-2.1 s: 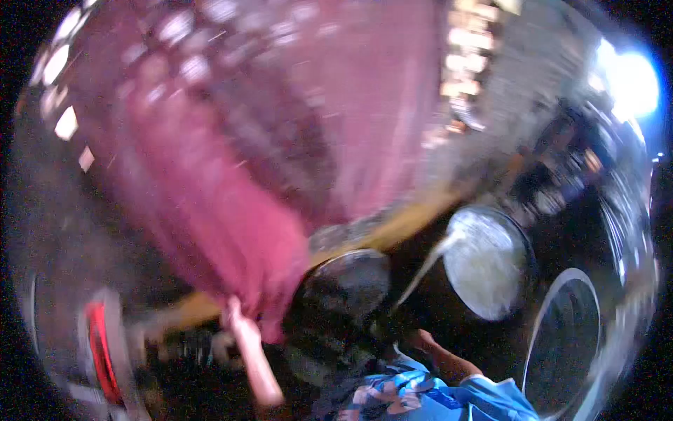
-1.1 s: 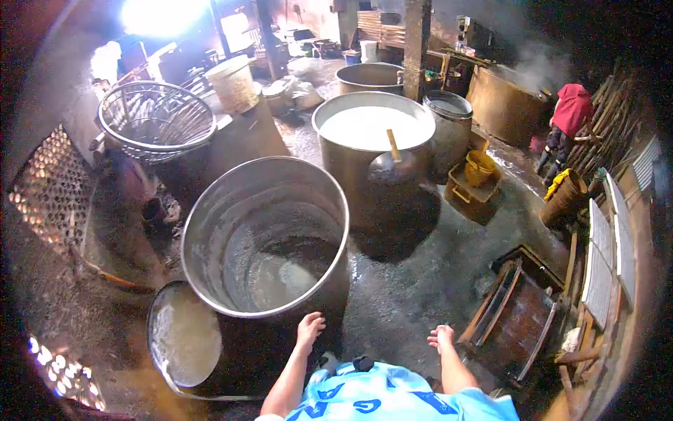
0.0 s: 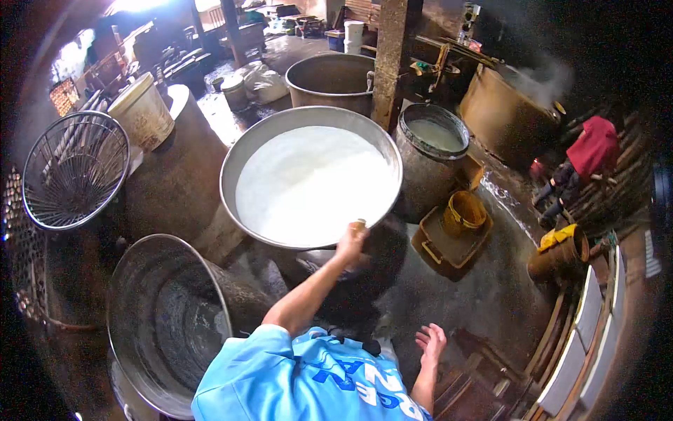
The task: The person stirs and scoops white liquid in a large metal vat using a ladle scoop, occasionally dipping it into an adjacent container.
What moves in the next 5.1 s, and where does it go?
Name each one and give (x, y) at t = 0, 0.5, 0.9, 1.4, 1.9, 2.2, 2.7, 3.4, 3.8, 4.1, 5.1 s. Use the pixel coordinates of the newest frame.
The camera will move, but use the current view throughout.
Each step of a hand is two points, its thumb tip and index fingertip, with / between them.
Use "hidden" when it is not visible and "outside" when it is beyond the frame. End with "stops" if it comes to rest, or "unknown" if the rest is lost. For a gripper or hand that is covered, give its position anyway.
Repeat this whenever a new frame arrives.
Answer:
metal ladle scoop with wooden handle: (332, 256) (476, 149) (351, 140) (254, 192) (300, 209) (338, 206) (364, 161) (332, 180) (318, 224) (300, 216) (330, 209)
left hand: (366, 229)/(356, 224) (462, 210)/(466, 195) (298, 263)/(292, 259) (338, 361)/(340, 360) (279, 312)/(281, 312) (275, 293)/(274, 292) (345, 308)/(345, 305) (302, 280)/(300, 280) (269, 239)/(260, 242) (276, 243)/(262, 246) (283, 244)/(264, 248)
right hand: (432, 329)/(431, 325) (473, 187)/(463, 183) (381, 178)/(382, 171) (274, 173)/(269, 166) (316, 188)/(314, 184) (353, 186)/(351, 183) (391, 131)/(380, 125) (362, 163)/(358, 160) (348, 208)/(345, 203) (332, 198)/(322, 191) (346, 193)/(344, 188)

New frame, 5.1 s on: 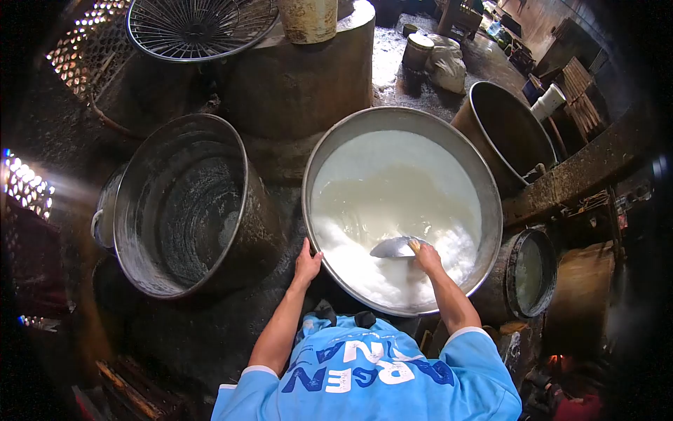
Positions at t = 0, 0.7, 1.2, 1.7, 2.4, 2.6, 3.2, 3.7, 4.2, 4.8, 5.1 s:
metal ladle scoop with wooden handle: (394, 247) (471, 225) (427, 230) (373, 252) (352, 201) (368, 223) (443, 265) (449, 214) (399, 246) (355, 209) (347, 201)
left hand: (321, 253)/(305, 237) (330, 267)/(312, 250) (330, 267)/(313, 251) (325, 258)/(320, 248) (325, 259)/(314, 248) (324, 259)/(313, 248) (324, 260)/(314, 254) stops
right hand: (417, 260)/(421, 252) (506, 246)/(504, 230) (454, 248)/(453, 241) (403, 279)/(404, 267) (381, 212)/(384, 203) (396, 235)/(400, 229) (477, 275)/(473, 263) (475, 231)/(475, 222) (428, 268)/(427, 259) (404, 234)/(399, 210) (380, 210)/(382, 199)

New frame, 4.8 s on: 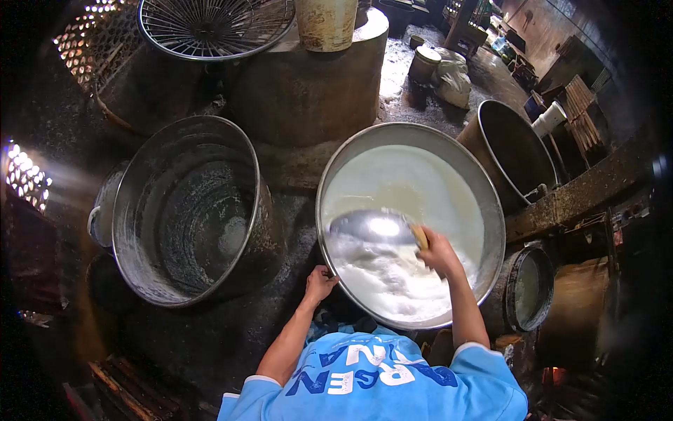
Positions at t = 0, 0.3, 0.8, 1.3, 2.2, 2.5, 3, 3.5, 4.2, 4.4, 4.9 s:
metal ladle scoop with wooden handle: (373, 227) (361, 217) (407, 263) (468, 272) (407, 266) (388, 272) (364, 220) (409, 267) (480, 232) (458, 229) (408, 265)
right hand: (421, 254)/(416, 231) (393, 228)/(395, 216) (428, 269)/(430, 266) (501, 281)/(498, 266) (435, 287)/(433, 276) (421, 299)/(420, 280) (393, 233)/(395, 220) (430, 276)/(431, 269) (508, 254)/(508, 237) (482, 249)/(482, 237) (434, 287)/(433, 277)

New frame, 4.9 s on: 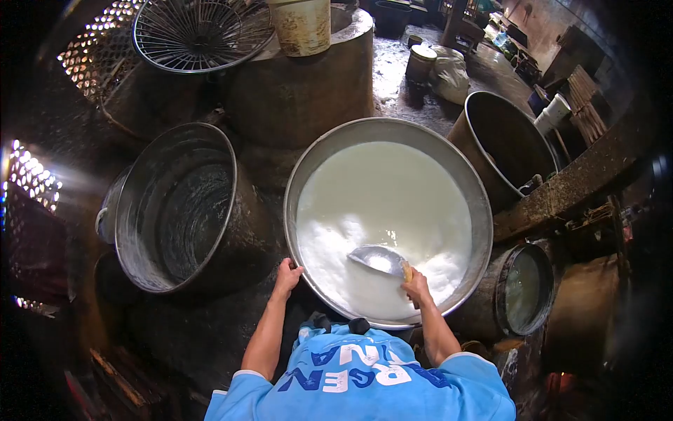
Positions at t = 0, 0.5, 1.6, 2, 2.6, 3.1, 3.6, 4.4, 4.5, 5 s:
metal ladle scoop with wooden handle: (379, 260) (334, 231) (415, 278) (451, 228) (392, 254) (344, 266) (333, 218) (418, 281) (429, 281) (431, 226)
right hand: (406, 284)/(406, 273) (380, 255)/(374, 229) (445, 289)/(445, 279) (487, 250)/(485, 233) (420, 274)/(420, 265) (383, 293)/(383, 271) (365, 226)/(364, 216) (449, 294)/(448, 281) (467, 293)/(464, 278) (457, 248)/(458, 236)

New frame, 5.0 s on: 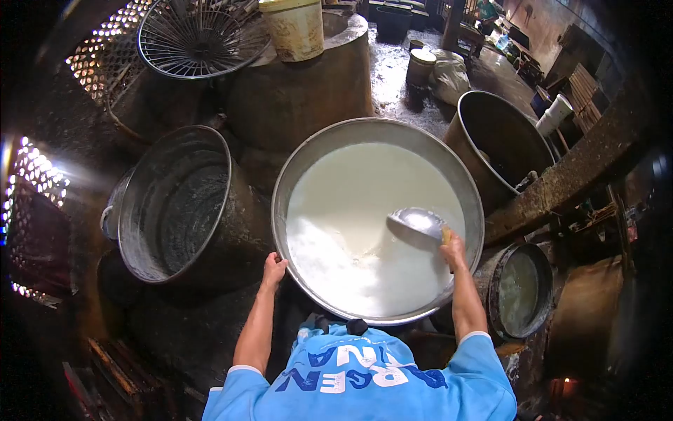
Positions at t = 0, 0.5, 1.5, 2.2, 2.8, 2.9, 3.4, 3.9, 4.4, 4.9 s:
metal ladle scoop with wooden handle: (419, 222) (364, 256) (329, 223) (404, 277) (419, 223) (408, 230) (353, 259) (314, 220) (337, 232) (393, 273)
right hand: (446, 245)/(446, 232) (391, 280)/(393, 268) (354, 235)/(359, 225) (435, 288)/(434, 274) (447, 248)/(447, 237) (436, 252)/(436, 243) (380, 285)/(382, 272) (360, 244)/(354, 220) (363, 243)/(366, 235) (420, 285)/(421, 275)

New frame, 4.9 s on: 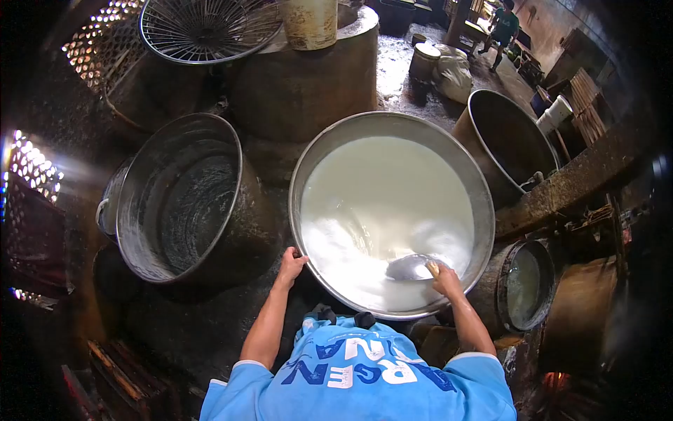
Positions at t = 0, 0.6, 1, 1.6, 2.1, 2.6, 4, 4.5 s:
metal ladle scoop with wooden handle: (411, 268) (451, 214) (402, 241) (351, 252) (340, 207) (387, 257) (383, 252) (351, 240)
right hand: (437, 280)/(439, 270) (478, 241)/(479, 226) (432, 261)/(430, 252) (393, 281)/(390, 260) (368, 216)/(370, 206) (408, 268)/(411, 259) (411, 274)/(411, 260) (400, 262)/(393, 237)

